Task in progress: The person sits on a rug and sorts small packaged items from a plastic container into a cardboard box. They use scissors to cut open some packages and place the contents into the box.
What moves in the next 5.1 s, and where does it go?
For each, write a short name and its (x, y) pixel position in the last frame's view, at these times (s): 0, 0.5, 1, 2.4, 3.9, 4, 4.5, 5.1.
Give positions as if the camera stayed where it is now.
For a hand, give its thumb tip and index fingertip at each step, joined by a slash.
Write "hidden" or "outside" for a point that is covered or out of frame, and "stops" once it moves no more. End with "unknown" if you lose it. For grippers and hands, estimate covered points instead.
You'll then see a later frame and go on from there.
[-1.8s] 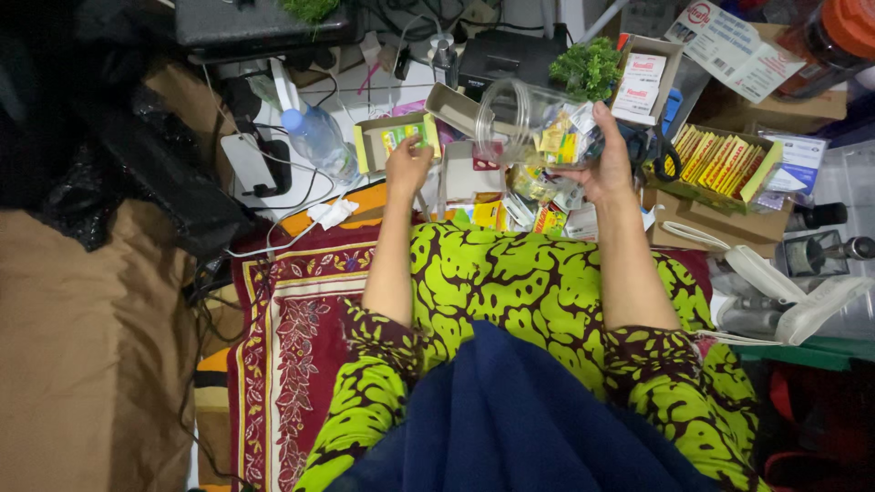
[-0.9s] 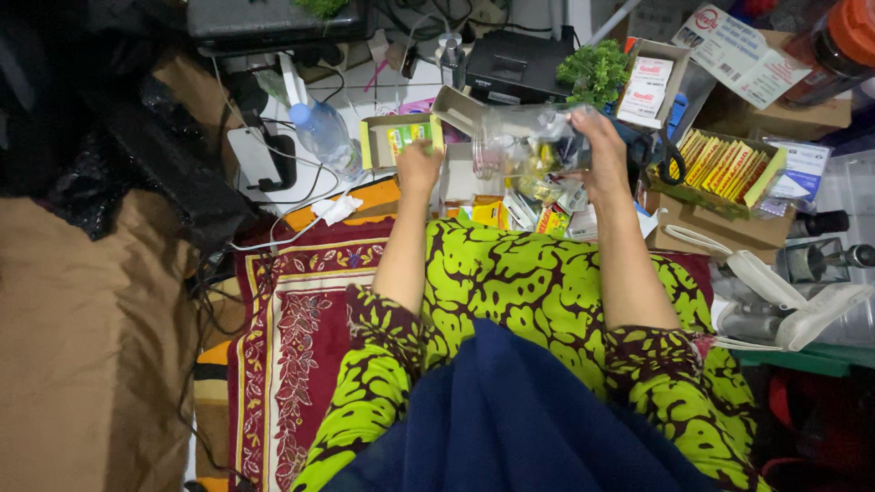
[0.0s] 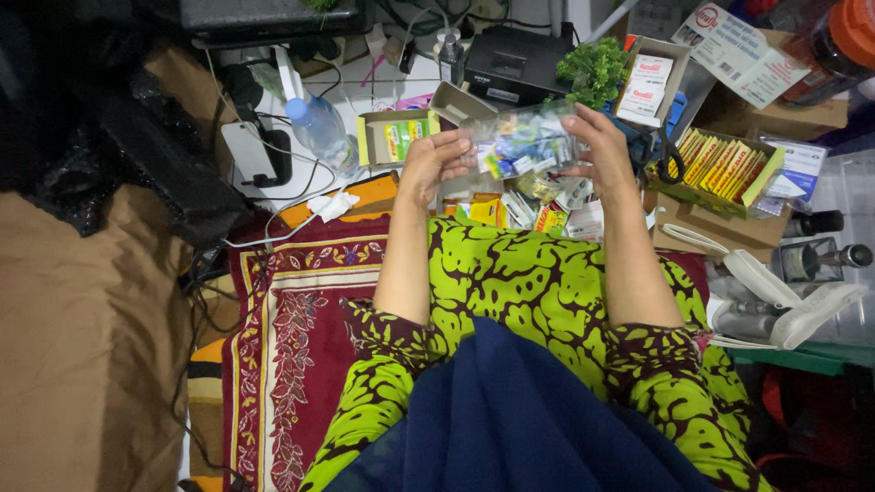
clear plastic jar: (520, 144) (517, 146) (521, 141) (381, 166) (363, 179) stops
clear jar with yellow packets: (536, 186) (536, 186) (536, 186) (536, 186) (542, 154) (539, 152) stops
bunch of small medicine packets: (521, 149) (509, 154) (480, 161) (451, 169) stops
left hand: (465, 143)/(469, 136) (465, 145)/(470, 138) (462, 151)/(467, 145) (385, 172)/(375, 150) (516, 153)/(512, 140) (514, 150)/(510, 137) (474, 156)/(478, 156) (466, 159)/(466, 162)
right hand: (571, 120)/(575, 106) (568, 119)/(579, 104) (548, 124)/(575, 96) (515, 157)/(519, 136) (566, 156)/(569, 139) (563, 155)/(567, 139) (555, 153)/(561, 141) (555, 156)/(561, 146)

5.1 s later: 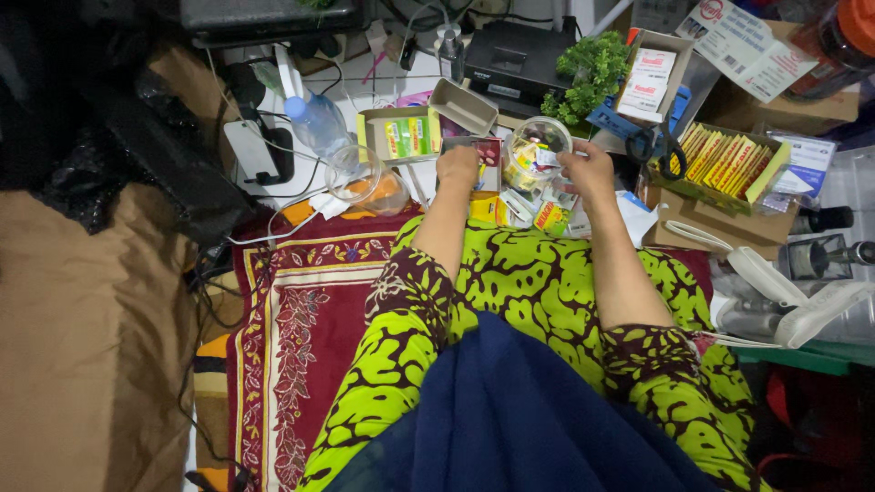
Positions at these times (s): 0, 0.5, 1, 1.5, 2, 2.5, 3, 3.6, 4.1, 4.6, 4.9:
small blue-green packet: hidden (493, 146) (527, 157) (530, 153) (541, 149) hidden hidden hidden hidden hidden hidden
small light blue packet: hidden hidden hidden hidden hidden hidden hidden hidden hidden (481, 149) (522, 147)
left hand: (469, 159)/(469, 162) (493, 157)/(485, 147) (522, 165)/(527, 148) (521, 158)/(524, 140) (516, 153)/(518, 136) (445, 152)/(442, 149) (440, 163)/(432, 163) (443, 163)/(441, 162) (453, 159)/(453, 160) (468, 144)/(468, 131) (507, 148)/(508, 132)
right hand: (559, 157)/(566, 146) (565, 150)/(578, 136) (540, 156)/(532, 153) (543, 160)/(536, 153) (557, 153)/(556, 146) (533, 146)/(532, 153) (462, 175)/(459, 164) (461, 187)/(467, 181) (462, 175)/(467, 170) (493, 153)/(495, 146) (537, 148)/(538, 142)

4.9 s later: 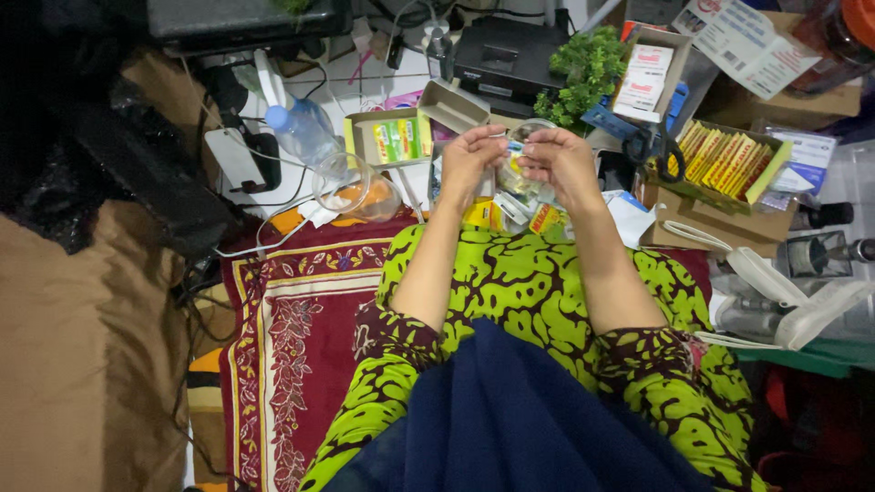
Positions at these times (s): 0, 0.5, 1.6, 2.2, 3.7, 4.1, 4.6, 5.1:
small light blue packet: (515, 145) (551, 148) hidden hidden hidden hidden hidden hidden
small silver-blue packet: hidden hidden hidden (455, 179) (476, 160) (526, 148) (544, 160) hidden
left hand: (500, 146)/(501, 129) (535, 154)/(536, 133) (451, 163)/(443, 153) (443, 164)/(439, 154) (467, 155)/(469, 143) (521, 152)/(521, 132) (534, 157)/(535, 143) (484, 163)/(482, 155)
right hand: (531, 146)/(533, 139) (567, 148)/(569, 140) (469, 184)/(466, 174) (453, 190)/(458, 179) (482, 163)/(482, 158) (541, 151)/(538, 146) (557, 160)/(557, 159) (534, 165)/(537, 157)

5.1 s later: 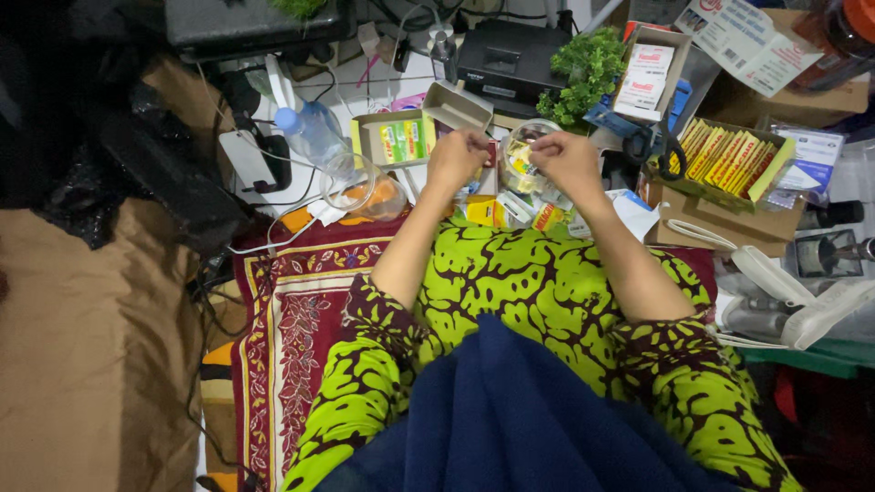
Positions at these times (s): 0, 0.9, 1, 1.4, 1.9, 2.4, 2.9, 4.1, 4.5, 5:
dark blue packet: hidden (466, 168) (466, 168) (467, 167) (467, 164) (476, 160) (522, 154) (544, 153) stops
left hand: (485, 154)/(484, 147) (461, 163)/(460, 150) (460, 163)/(460, 149) (462, 160)/(462, 150) (459, 164)/(460, 151) (466, 158)/(473, 149) (512, 153)/(516, 147) (530, 158)/(532, 133) (535, 161)/(537, 132) (528, 155)/(534, 130)
right hand: (533, 155)/(537, 148) (473, 174)/(472, 152) (474, 178)/(475, 151) (472, 174)/(471, 158) (480, 165)/(479, 152) (488, 159)/(488, 151) (536, 160)/(534, 151) (560, 156)/(553, 145) (560, 158)/(564, 136) (561, 155)/(562, 138)

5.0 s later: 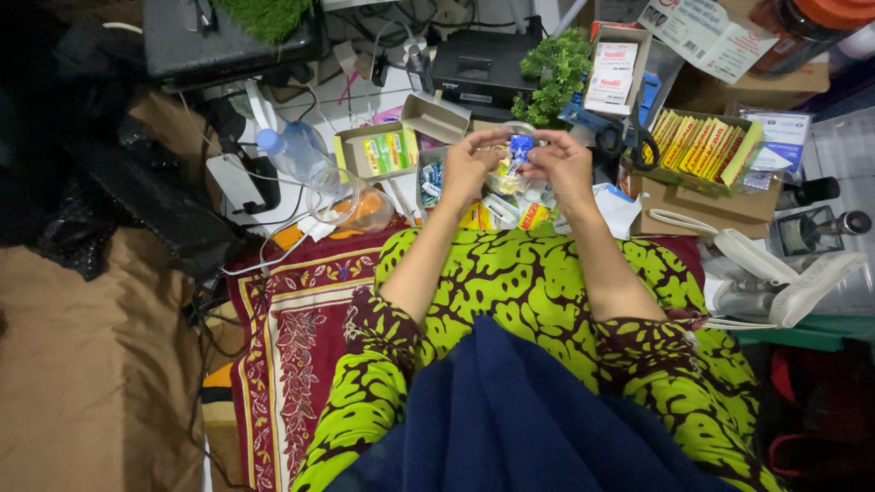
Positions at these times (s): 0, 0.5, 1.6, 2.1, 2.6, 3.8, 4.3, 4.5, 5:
blue and white packet: hidden hidden hidden (447, 173) (458, 164) (519, 161) stops
left hand: (501, 155)/(505, 130) (449, 178)/(451, 169) (436, 193)/(441, 187) (453, 183)/(442, 173) (437, 151)/(444, 152) (509, 169)/(504, 142) stops
right hand: (533, 152)/(533, 136) (520, 157)/(519, 144) (460, 184)/(451, 175) (459, 177)/(456, 174) (469, 167)/(465, 155) (515, 173)/(519, 148) (522, 174)/(526, 155) stops

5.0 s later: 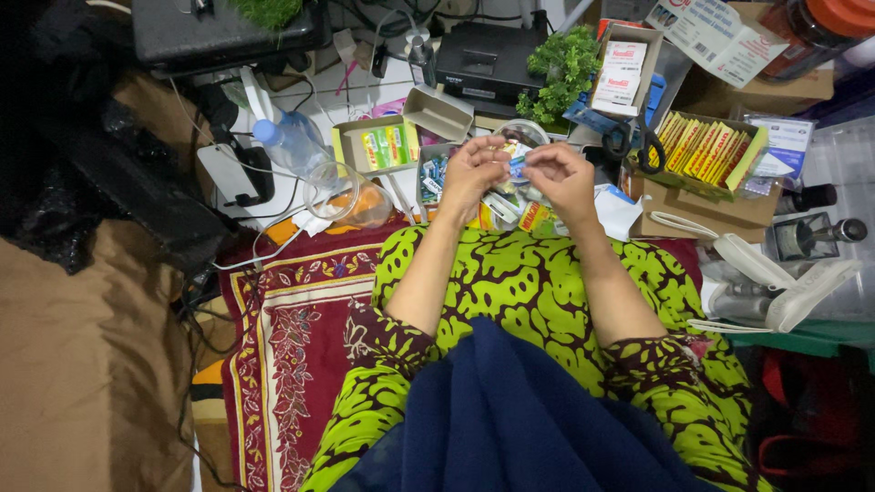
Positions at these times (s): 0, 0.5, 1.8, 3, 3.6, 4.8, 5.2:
blue and white medicine strip: hidden hidden hidden (447, 177) (488, 174) (577, 160) (624, 146)
left hand: (504, 168)/(501, 140) (508, 168)/(505, 139) (429, 160)/(427, 152) (440, 157)/(436, 155) (478, 175)/(484, 160) (567, 156)/(569, 140) (606, 145)/(612, 135)
right hand: (526, 171)/(530, 159) (520, 179)/(523, 154) (458, 189)/(458, 178) (459, 184)/(453, 178) (503, 170)/(501, 160) (641, 155)/(652, 144) (650, 154)/(669, 147)

